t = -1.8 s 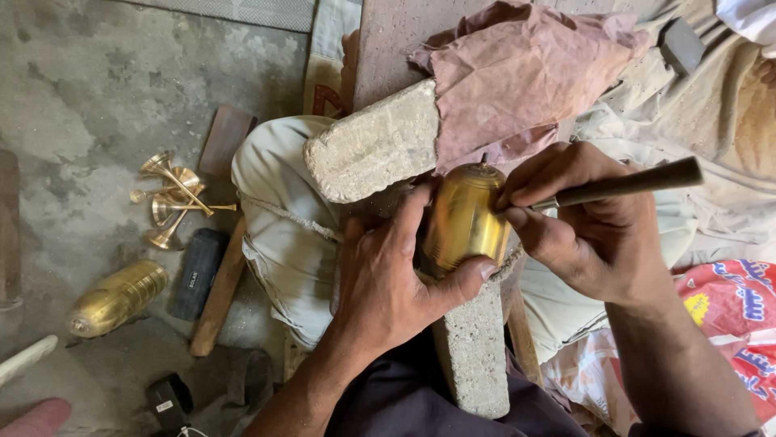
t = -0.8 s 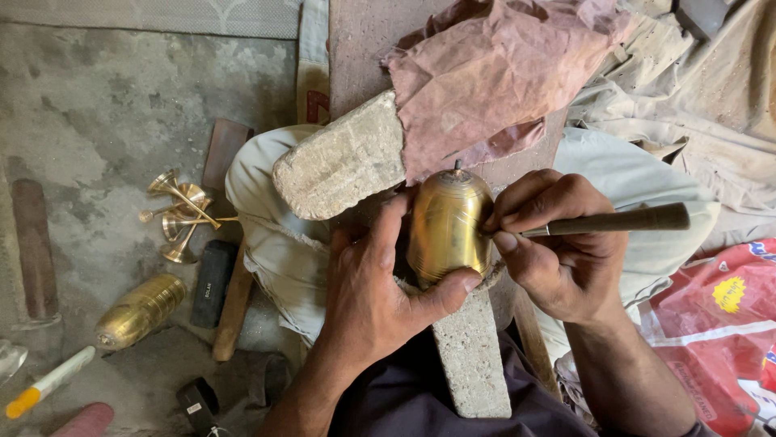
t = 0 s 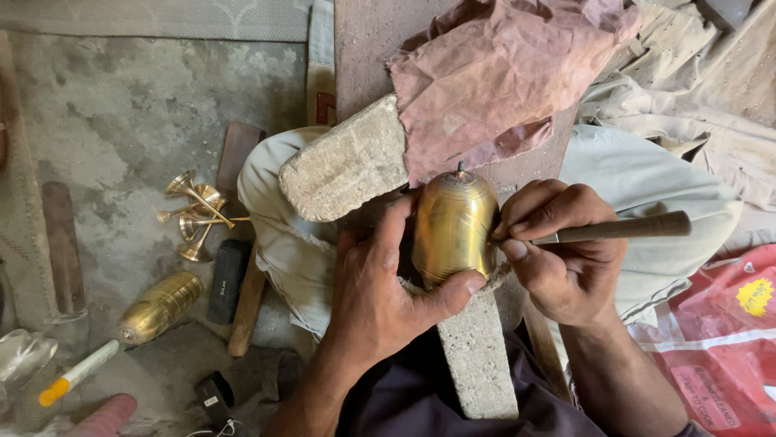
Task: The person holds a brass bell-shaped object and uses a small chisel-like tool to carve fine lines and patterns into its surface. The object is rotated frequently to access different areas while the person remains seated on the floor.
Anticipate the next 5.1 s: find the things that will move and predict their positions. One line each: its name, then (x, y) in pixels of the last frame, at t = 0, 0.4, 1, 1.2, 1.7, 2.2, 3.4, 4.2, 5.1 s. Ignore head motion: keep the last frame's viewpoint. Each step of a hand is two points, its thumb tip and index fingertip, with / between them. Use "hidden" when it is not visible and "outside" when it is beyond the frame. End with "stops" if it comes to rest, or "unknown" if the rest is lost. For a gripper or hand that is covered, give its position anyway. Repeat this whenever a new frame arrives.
wooden-handled engraving chisel: (590, 232) (587, 241) (586, 258) (589, 264) (583, 234) (580, 250) (563, 307) (533, 305) (529, 291)
right hand: (515, 244)/(526, 233) (514, 250)/(530, 239) (513, 261)/(529, 252) (514, 263)/(529, 258) (530, 236)/(540, 221) (522, 233)/(539, 233) (504, 272)/(527, 274) (470, 285)/(495, 260) (460, 255)/(487, 252)

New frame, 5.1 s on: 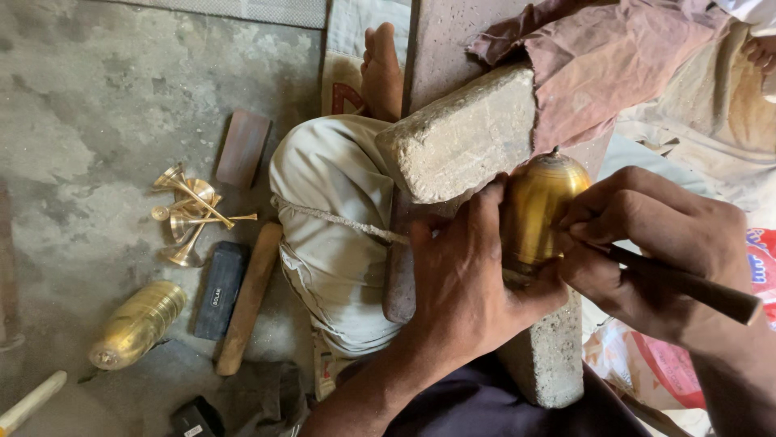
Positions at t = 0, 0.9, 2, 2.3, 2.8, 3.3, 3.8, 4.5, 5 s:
wooden-handled engraving chisel: (655, 271) (678, 268) (664, 222) (665, 221) (663, 242) (661, 266) (692, 235) (673, 233) (676, 233)
left hand: (561, 283)/(506, 177) (558, 276)/(506, 181) (573, 265)/(511, 181) (566, 269)/(501, 183) (564, 268)/(501, 186) (561, 271)/(505, 184) (558, 270)/(501, 188) (567, 269)/(511, 172) (564, 266)/(508, 176)
right hand: (564, 242)/(594, 237) (590, 251)/(618, 247) (611, 212)/(628, 205) (608, 210)/(624, 208) (606, 225)/(625, 226) (596, 243)/(624, 241) (617, 228)/(637, 223) (578, 221)/(606, 210) (593, 231)/(622, 228)

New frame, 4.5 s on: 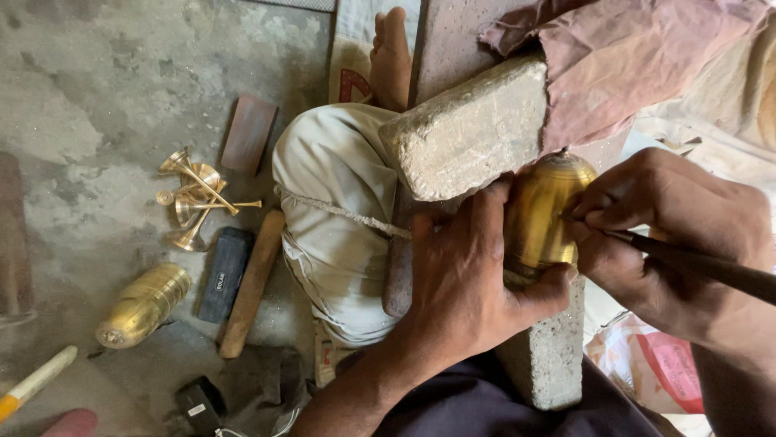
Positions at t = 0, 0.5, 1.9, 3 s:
brass bell-shaped cup with a short pin: (547, 212) (549, 212) (560, 222) (556, 216)
wooden-handled engraving chisel: (677, 255) (680, 255) (717, 229) (704, 216)
left hand: (564, 282)/(513, 179) (562, 280)/(510, 183) (605, 282)/(507, 171) (581, 282)/(513, 163)
right hand: (578, 236)/(609, 226) (594, 247)/(624, 246) (664, 226)/(669, 205) (648, 225)/(658, 207)

